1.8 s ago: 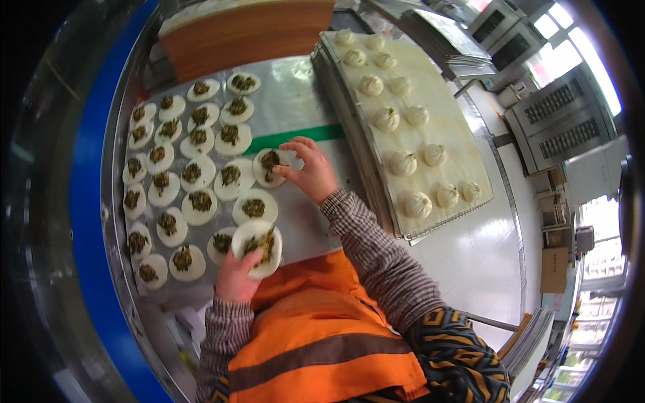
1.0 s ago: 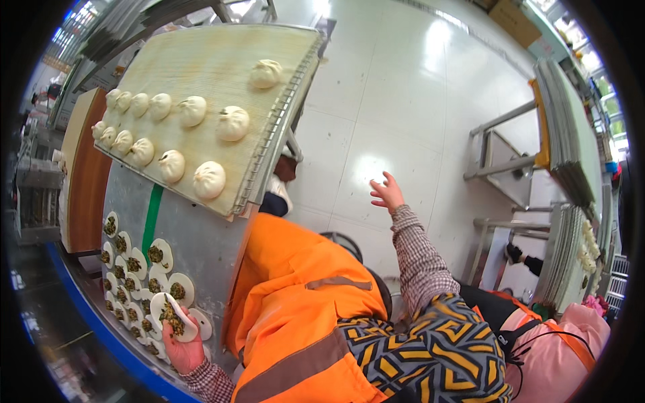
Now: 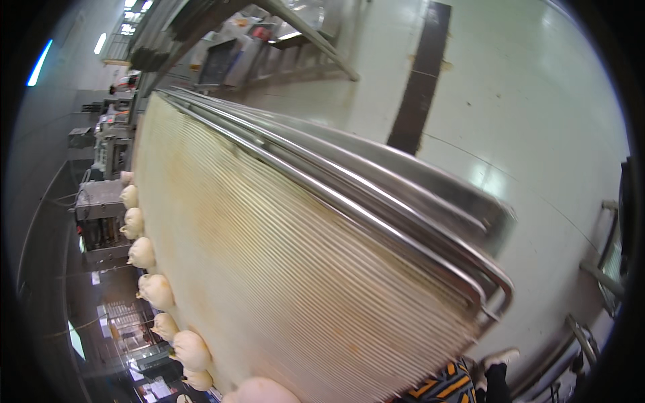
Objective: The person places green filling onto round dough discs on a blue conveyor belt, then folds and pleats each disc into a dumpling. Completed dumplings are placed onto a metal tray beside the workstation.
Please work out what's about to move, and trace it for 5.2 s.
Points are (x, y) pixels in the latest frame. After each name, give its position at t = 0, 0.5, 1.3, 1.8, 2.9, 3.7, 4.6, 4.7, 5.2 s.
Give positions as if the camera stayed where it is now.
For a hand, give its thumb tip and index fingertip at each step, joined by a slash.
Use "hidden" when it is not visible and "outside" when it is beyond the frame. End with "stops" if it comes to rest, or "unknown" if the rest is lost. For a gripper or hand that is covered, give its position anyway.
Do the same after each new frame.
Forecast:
dough disc with green filling (dumpling): hidden hidden (211, 401) outside outside outside outside stops
left hand: (184, 396)/(189, 384) (187, 383)/(192, 373) (201, 402)/(203, 392) outside outside outside/(258, 402) outside/(246, 396) outside/(245, 396) outside/(247, 395)
right hand: (382, 240)/(387, 230) (382, 245)/(386, 238) (394, 296)/(396, 289) (396, 298)/(398, 292) outside outside/(248, 400) (252, 402)/(248, 398) (253, 402)/(249, 398) outside/(244, 402)

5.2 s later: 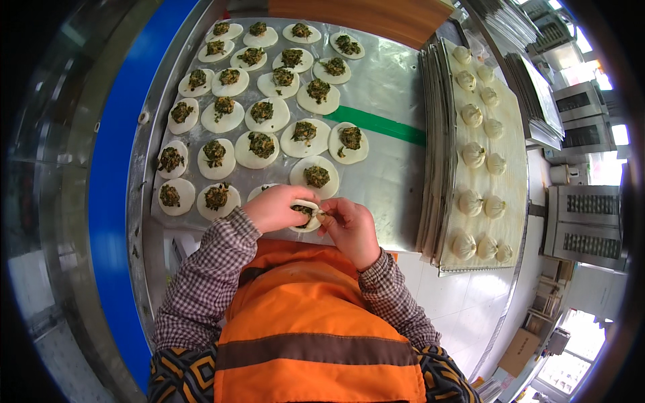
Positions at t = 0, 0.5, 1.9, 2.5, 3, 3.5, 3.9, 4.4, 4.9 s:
dough disc with green filling (dumpling): (305, 215) (305, 210) (297, 217) (298, 220) (299, 219) (298, 225) (306, 218) (300, 216) (324, 226)
left hand: (305, 215)/(312, 202) (306, 211)/(315, 198) (282, 187)/(312, 198) (293, 192)/(311, 207) (296, 191)/(311, 204) (295, 179)/(315, 216) (287, 173)/(324, 195) (280, 191)/(312, 206) (302, 172)/(335, 166)
right hand: (322, 217)/(323, 212) (322, 213)/(322, 204) (314, 223)/(317, 207) (313, 229)/(318, 215) (316, 229)/(319, 214) (315, 238)/(309, 218) (318, 234)/(312, 208) (302, 238)/(304, 175) (319, 253)/(336, 205)

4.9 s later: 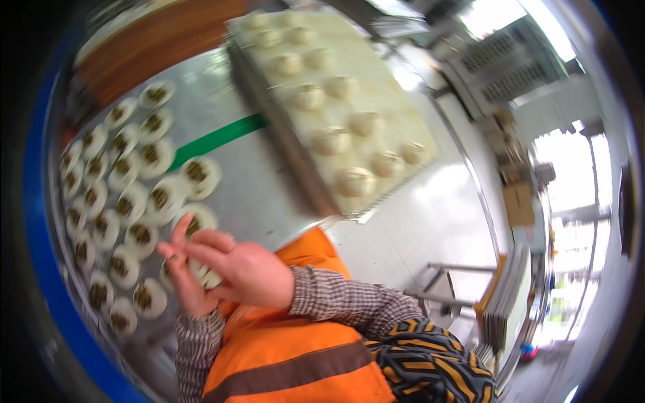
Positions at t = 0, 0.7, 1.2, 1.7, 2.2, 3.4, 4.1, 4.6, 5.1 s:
dough disc with green filling (dumpling): (205, 270) (430, 141) stops
dough disc with green filling (dumpling): (169, 272) (169, 272) (184, 274) (181, 283) (199, 279) (202, 261) (204, 261) (197, 254) (200, 253)
left hand: (156, 244)/(187, 212) (160, 278)/(146, 267) (188, 282)/(168, 271) (185, 280)/(182, 261) (210, 275)/(208, 253) (208, 255)/(210, 241) (211, 261)/(215, 245) (201, 249)/(205, 237) (204, 255)/(206, 235)
right hand: (220, 293)/(192, 250) (424, 145)/(430, 130) (374, 187)/(376, 164) (189, 256)/(189, 251) (207, 260)/(204, 251) (218, 252)/(213, 244) stops

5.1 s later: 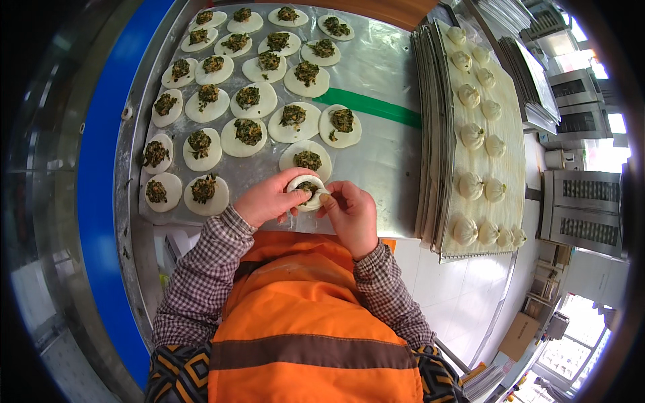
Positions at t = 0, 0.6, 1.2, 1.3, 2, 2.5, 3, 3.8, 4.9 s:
dough disc with green filling (dumpling): (306, 192) (310, 195) (299, 192) (298, 197) (297, 203) (299, 207) (299, 209) (291, 199) (340, 221)
left hand: (305, 195)/(317, 179) (312, 182)/(322, 176) (281, 153)/(312, 184) (279, 154)/(312, 181) (282, 167)/(309, 189) (289, 173)/(312, 188) (283, 161)/(311, 196) (281, 163)/(301, 181) (305, 168)/(347, 163)
right hand: (322, 198)/(324, 191) (322, 195)/(322, 189) (312, 202)/(315, 189) (312, 205)/(315, 191) (312, 212)/(315, 197) (317, 216)/(319, 204) (309, 219)/(310, 204) (295, 184)/(297, 168) (320, 244)/(332, 197)

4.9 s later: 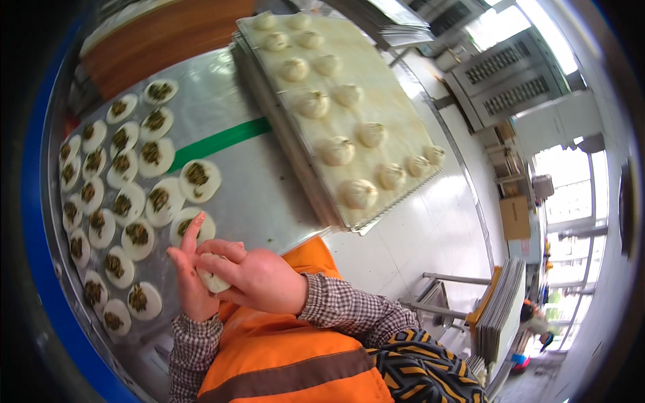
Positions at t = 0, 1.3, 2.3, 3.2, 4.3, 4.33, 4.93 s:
dough disc with green filling (dumpling): (214, 274) (401, 128) stops
dough disc with green filling (dumpling): (192, 229) (192, 244) (197, 268) (196, 265) (198, 261) stops
left hand: (166, 250)/(206, 215) (186, 238)/(186, 229) (208, 271)/(199, 251) (200, 258)/(202, 241) (202, 257)/(204, 243) (200, 256)/(203, 242) (188, 249)/(204, 243)
right hand: (226, 296)/(202, 256) (256, 231)/(248, 215) (209, 257)/(205, 249) stops

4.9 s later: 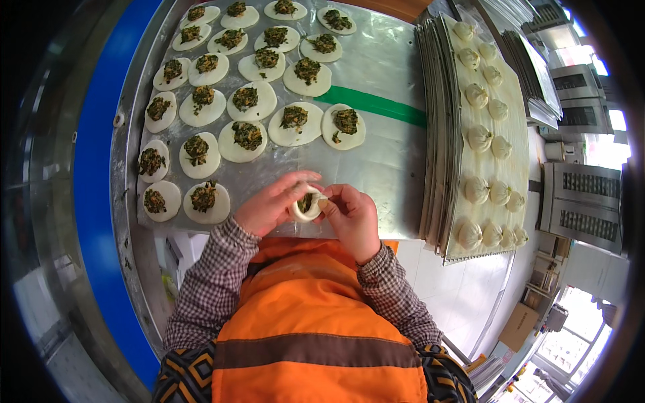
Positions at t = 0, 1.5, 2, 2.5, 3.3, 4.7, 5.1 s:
dough disc with green filling (dumpling): (307, 204) (295, 211) (296, 214) (304, 206) (313, 164) (518, 218) (520, 201)
left hand: (302, 186)/(318, 189) (281, 191)/(306, 193) (302, 193)/(309, 196) (287, 177)/(315, 181) (294, 127)/(324, 157) (359, 127)/(357, 111) (316, 121)/(320, 99)
right hand: (319, 208)/(320, 197) (310, 217)/(313, 202) (314, 219)/(314, 206) (316, 217)/(316, 197) (361, 125)/(364, 120) (503, 225)/(526, 207) (516, 211)/(521, 197)

